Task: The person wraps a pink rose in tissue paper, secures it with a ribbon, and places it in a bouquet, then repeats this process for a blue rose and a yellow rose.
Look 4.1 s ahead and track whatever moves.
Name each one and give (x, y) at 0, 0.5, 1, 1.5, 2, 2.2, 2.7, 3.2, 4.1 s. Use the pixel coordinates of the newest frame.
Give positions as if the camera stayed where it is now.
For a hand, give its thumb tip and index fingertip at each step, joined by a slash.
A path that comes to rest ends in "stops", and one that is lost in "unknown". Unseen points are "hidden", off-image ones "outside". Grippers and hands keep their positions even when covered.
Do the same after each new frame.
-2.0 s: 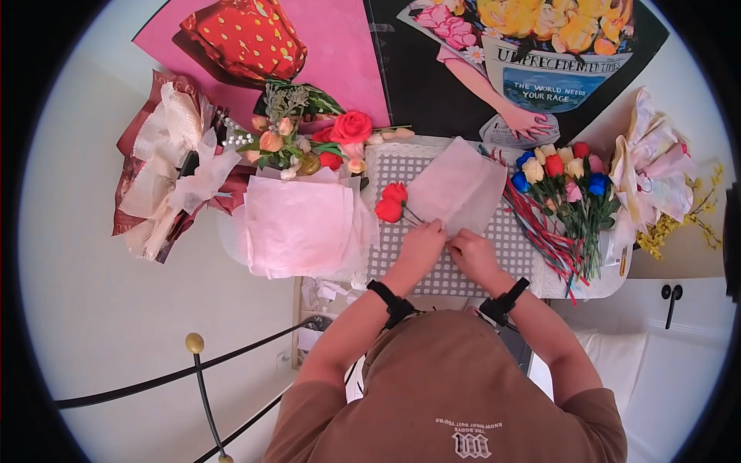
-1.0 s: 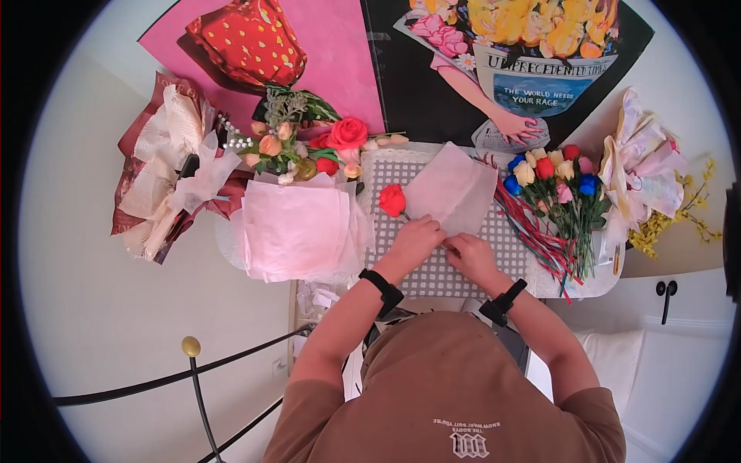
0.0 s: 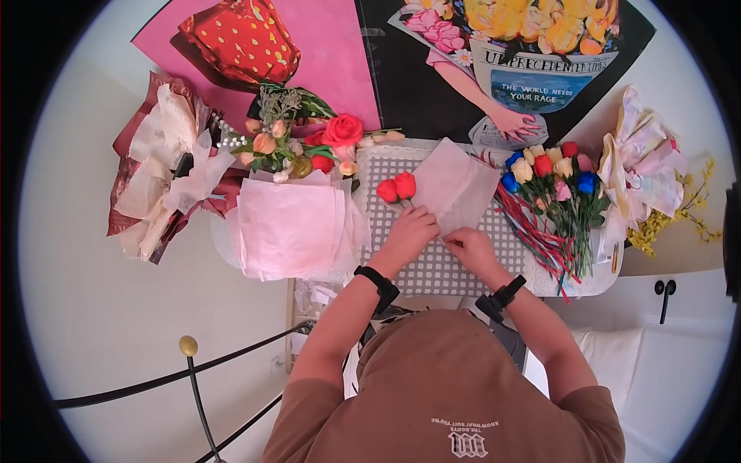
bunch of two red roses: (397, 189) (397, 188) (397, 187) (399, 186) (397, 175) (405, 166) (441, 174) (473, 169) (437, 113)
pink tissue paper sheet: (454, 189) (453, 188) (453, 187) (454, 188) (444, 200) (443, 219) (452, 236) (473, 230) (475, 165)
left hand: (434, 238)/(433, 235) (437, 231)/(436, 230) (439, 234)/(436, 234) (439, 235)/(442, 239) (413, 233)/(417, 236) (400, 236)/(403, 242) (401, 248)/(399, 252) (416, 227)/(411, 225) (418, 192)/(410, 194)
right hand: (450, 245)/(448, 240) (450, 248)/(448, 242) (448, 245)/(449, 242) (449, 242)/(451, 239) (441, 236)/(438, 232) (468, 205)/(467, 193) (456, 203)/(446, 184) (479, 188)/(473, 175) (498, 203)/(488, 193)

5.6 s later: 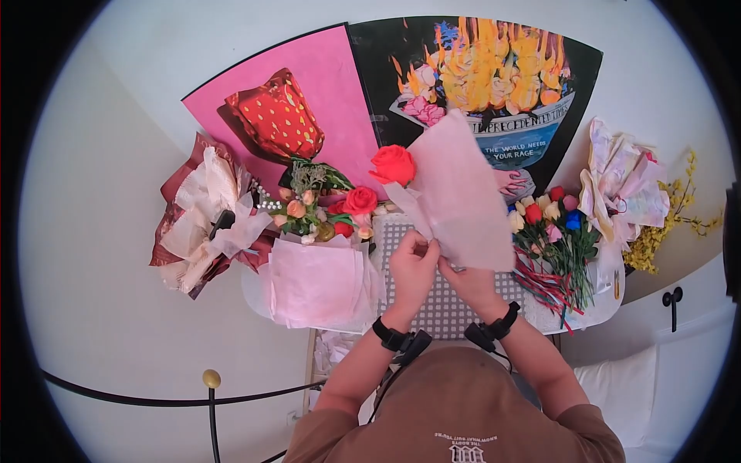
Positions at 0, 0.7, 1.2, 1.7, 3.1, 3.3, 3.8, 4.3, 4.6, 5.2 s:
bunch of two red roses: (394, 167) (444, 154) (439, 154) (454, 160) (494, 214) (503, 221) (451, 189) (437, 152) (416, 155) (429, 156)
pink tissue paper sheet: (456, 194) (485, 200) (482, 198) (480, 205) (465, 243) (467, 245) (464, 229) (467, 183) (455, 184) (454, 190)
left hand: (436, 240)/(429, 249) (451, 249)/(447, 246) (449, 250)/(447, 248) (446, 251)/(445, 249) (421, 267)/(420, 262) (423, 267)/(423, 263) (420, 266)/(420, 262) (442, 242)/(439, 236) (441, 237)/(437, 240) (447, 241)/(447, 234)
right hand: (441, 257)/(446, 240) (448, 263)/(452, 242) (448, 260)/(448, 249) (447, 260)/(447, 254) (498, 236)/(502, 223) (495, 233)/(502, 225) (542, 201)/(543, 185) (450, 246)/(449, 240) (449, 248)/(453, 242) (453, 253)/(458, 238)

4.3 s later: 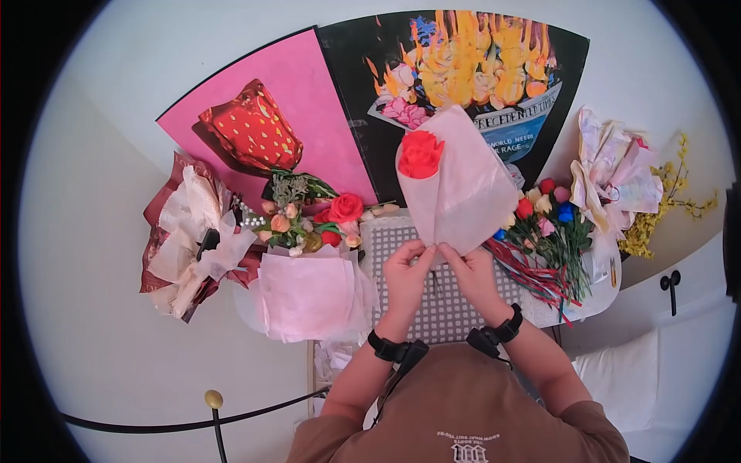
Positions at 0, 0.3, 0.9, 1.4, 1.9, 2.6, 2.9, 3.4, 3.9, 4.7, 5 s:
bunch of two red roses: (420, 155) (399, 160) (412, 160) (425, 171) (442, 187) (427, 183) (377, 165) (382, 171) (402, 171) (469, 231) (460, 218)
pink tissue paper sheet: (454, 185) (441, 187) (441, 193) (445, 205) (444, 217) (444, 214) (414, 197) (415, 203) (431, 212) (450, 248) (451, 246)
left hand: (432, 249)/(429, 242) (431, 244)/(427, 247) (437, 247)/(436, 240) (434, 259)/(433, 252) (418, 255)/(414, 252) (423, 262)/(418, 263) (424, 248)/(418, 251) (428, 251)/(425, 248) (432, 271)/(441, 261) (435, 288)/(424, 286) (441, 292)/(431, 288)
right hand: (440, 252)/(439, 245) (439, 255)/(443, 247) (443, 259)/(448, 243) (446, 265)/(450, 245) (463, 218)/(467, 219) (489, 231)/(499, 192) (429, 278)/(434, 243) (435, 265)/(438, 261) (436, 282)/(431, 277) (474, 249)/(472, 236) (471, 246)/(466, 234)

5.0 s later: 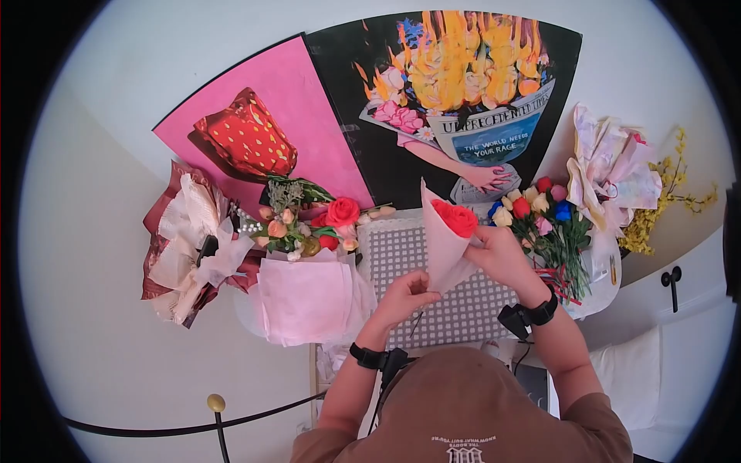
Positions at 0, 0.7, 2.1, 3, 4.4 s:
bunch of two red roses: (455, 220) (443, 175) hidden (440, 171) (486, 272)
pink tissue paper sheet: (446, 249) (434, 211) (408, 196) (441, 207) (469, 277)
left hand: (437, 294)/(426, 290) (436, 275)/(437, 261) (429, 264)/(435, 258) (442, 269)/(449, 267) (437, 314)/(438, 306)
right hand: (465, 248)/(459, 236) (464, 254)/(457, 240) (436, 279)/(431, 286) (443, 279)/(437, 282) (499, 224)/(489, 204)

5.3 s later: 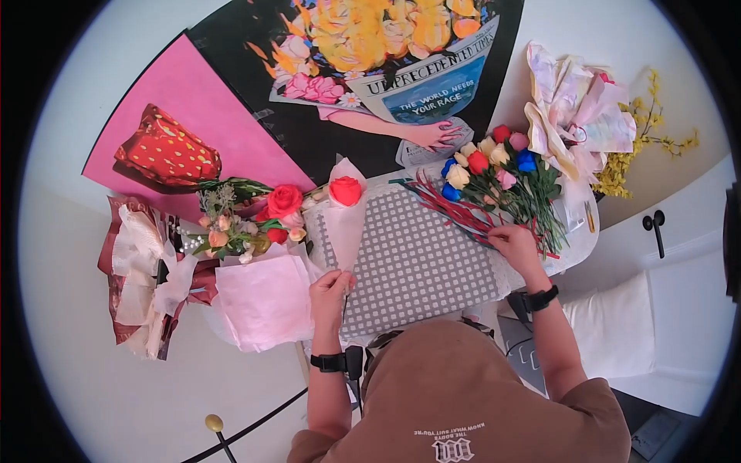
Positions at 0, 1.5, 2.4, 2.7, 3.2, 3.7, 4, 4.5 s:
bunch of two red roses: (345, 192) (443, 207) (407, 139) (398, 140) (341, 139) (394, 146) (380, 135) (382, 138)
pink tissue paper sheet: (344, 222) (408, 228) (391, 181) (385, 182) (342, 183) (369, 179) (365, 170) (384, 185)
dark green ribbon: hidden hidden (373, 289) (383, 295) (375, 256) (362, 256) (370, 238) (384, 250)
left hand: (348, 273)/(351, 274) (375, 273)/(377, 249) (374, 256)/(373, 241) (377, 251)/(378, 242) (344, 244)/(345, 239) (354, 240)/(355, 233) (356, 239)/(357, 233) (380, 250)/(385, 241)
right hand: (493, 238)/(492, 234) (380, 255)/(374, 245) (379, 284)/(368, 281) (389, 288)/(377, 289) (396, 271)/(380, 269) (387, 257)/(370, 255) (388, 264)/(377, 246) (402, 263)/(393, 255)

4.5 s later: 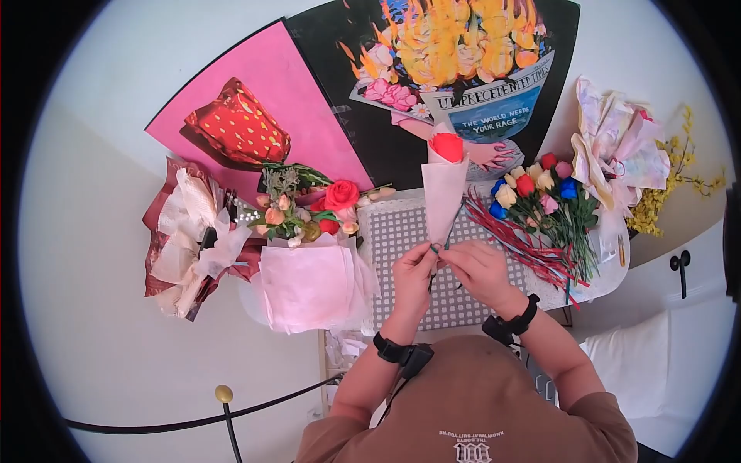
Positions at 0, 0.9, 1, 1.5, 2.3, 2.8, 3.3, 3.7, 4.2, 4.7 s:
bunch of two red roses: (447, 148) (444, 149) (445, 148) (451, 149) (439, 138) (513, 169) (428, 130) (415, 126) (441, 126) (524, 171)
pink tissue paper sheet: (443, 190) (437, 187) (437, 186) (442, 186) (435, 179) (480, 182) (428, 173) (421, 172) (440, 173) (494, 184)
dark green ribbon: (437, 248) (439, 250) (438, 249) (441, 245) (445, 234) (436, 214) (417, 238) (418, 237) (428, 239) (432, 247)
left hand: (432, 248)/(438, 241) (427, 247)/(426, 238) (427, 246)/(426, 237) (428, 244)/(428, 235) (433, 229)/(440, 222) (437, 239)/(436, 225) (429, 232)/(438, 226) (424, 237)/(436, 234) (435, 235)/(441, 228) (448, 253)/(446, 249)
right hand: (452, 260)/(446, 251) (448, 264)/(447, 255) (449, 261)/(448, 250) (456, 253)/(455, 242) (458, 256)/(462, 232) (446, 245)/(444, 236) (443, 302)/(430, 282) (459, 240)/(455, 232) (472, 228)/(471, 215) (443, 241)/(448, 242)

